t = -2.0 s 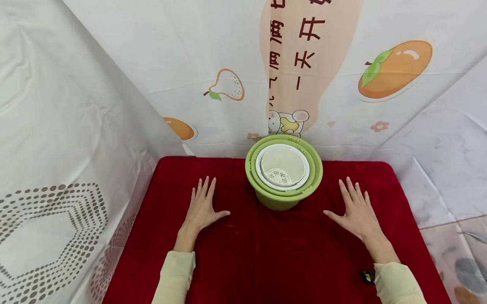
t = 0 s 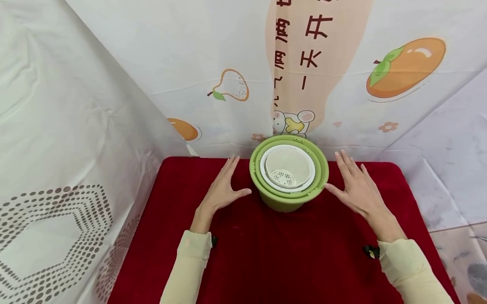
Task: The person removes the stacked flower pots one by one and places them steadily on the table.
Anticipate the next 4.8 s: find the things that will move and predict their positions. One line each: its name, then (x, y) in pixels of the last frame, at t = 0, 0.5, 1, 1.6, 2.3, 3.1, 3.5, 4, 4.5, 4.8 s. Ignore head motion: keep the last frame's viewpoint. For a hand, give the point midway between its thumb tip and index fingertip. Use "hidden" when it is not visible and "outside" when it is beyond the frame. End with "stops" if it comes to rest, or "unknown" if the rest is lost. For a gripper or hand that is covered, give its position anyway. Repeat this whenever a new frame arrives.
left hand: (244, 174) (249, 170) (257, 170) (261, 171) (263, 167) (267, 164) stops
right hand: (332, 170) (325, 164) (319, 162) (312, 162) (308, 164) (307, 163) (309, 163) (310, 162) stops

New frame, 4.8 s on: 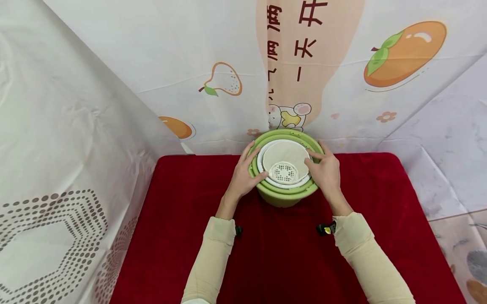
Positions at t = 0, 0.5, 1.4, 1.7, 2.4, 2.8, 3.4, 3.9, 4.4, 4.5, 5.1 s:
small cream faceted flower pot: (285, 161) (285, 162) (285, 161) (285, 161) (286, 160) (288, 159) (293, 153) (298, 150) (309, 145) (311, 145) (324, 143)
right hand: (309, 154) (308, 152) (307, 146) (306, 146) (307, 143) (308, 141) (316, 134) (319, 129) (333, 122) (334, 121) (350, 121)

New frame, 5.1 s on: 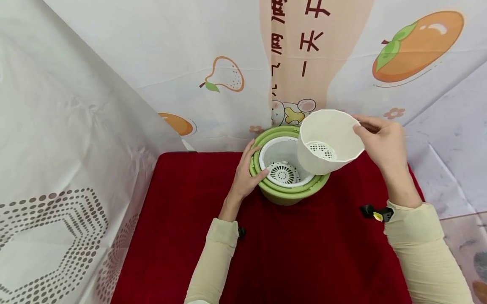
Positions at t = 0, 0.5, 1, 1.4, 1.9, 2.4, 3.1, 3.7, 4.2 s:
small cream faceted flower pot: (330, 142) (340, 144) (352, 143) (362, 143) (369, 146) (373, 152) (375, 158) (376, 160) (377, 162)
right hand: (357, 118) (369, 120) (383, 121) (395, 123) (405, 127) (407, 138) (410, 146) (411, 152) (410, 155)

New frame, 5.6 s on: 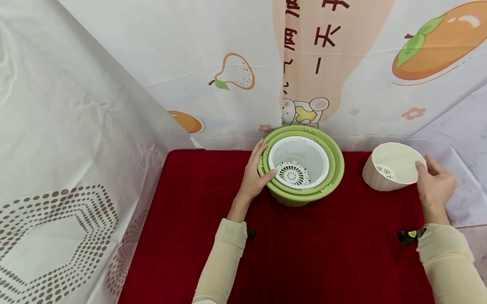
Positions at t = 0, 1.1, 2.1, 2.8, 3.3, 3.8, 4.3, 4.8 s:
right hand: (427, 158) (421, 155) (367, 154) (347, 149) (336, 148) (330, 150) (325, 151) (323, 151)

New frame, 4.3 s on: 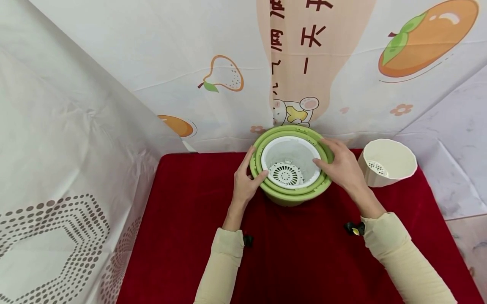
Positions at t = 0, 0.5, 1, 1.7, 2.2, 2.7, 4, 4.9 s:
white round-rimmed flower pot: (291, 163) (291, 163) (291, 163) (291, 163) (292, 162) (295, 160) (297, 161) (298, 155)
right hand: (317, 150) (315, 151) (315, 150) (314, 151) (317, 149) (320, 147) (318, 142) (320, 132)

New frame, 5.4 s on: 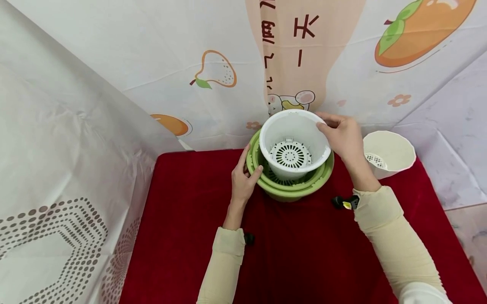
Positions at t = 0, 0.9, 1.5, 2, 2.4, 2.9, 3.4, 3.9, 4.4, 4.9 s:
white round-rimmed flower pot: (294, 146) (299, 138) (313, 135) (330, 132) (345, 134) (358, 137) (372, 142) (382, 143) (392, 146) (386, 159)
right hand: (317, 117) (324, 106) (342, 100) (361, 98) (377, 103) (391, 106) (413, 108) (424, 111) (435, 118) (425, 131)

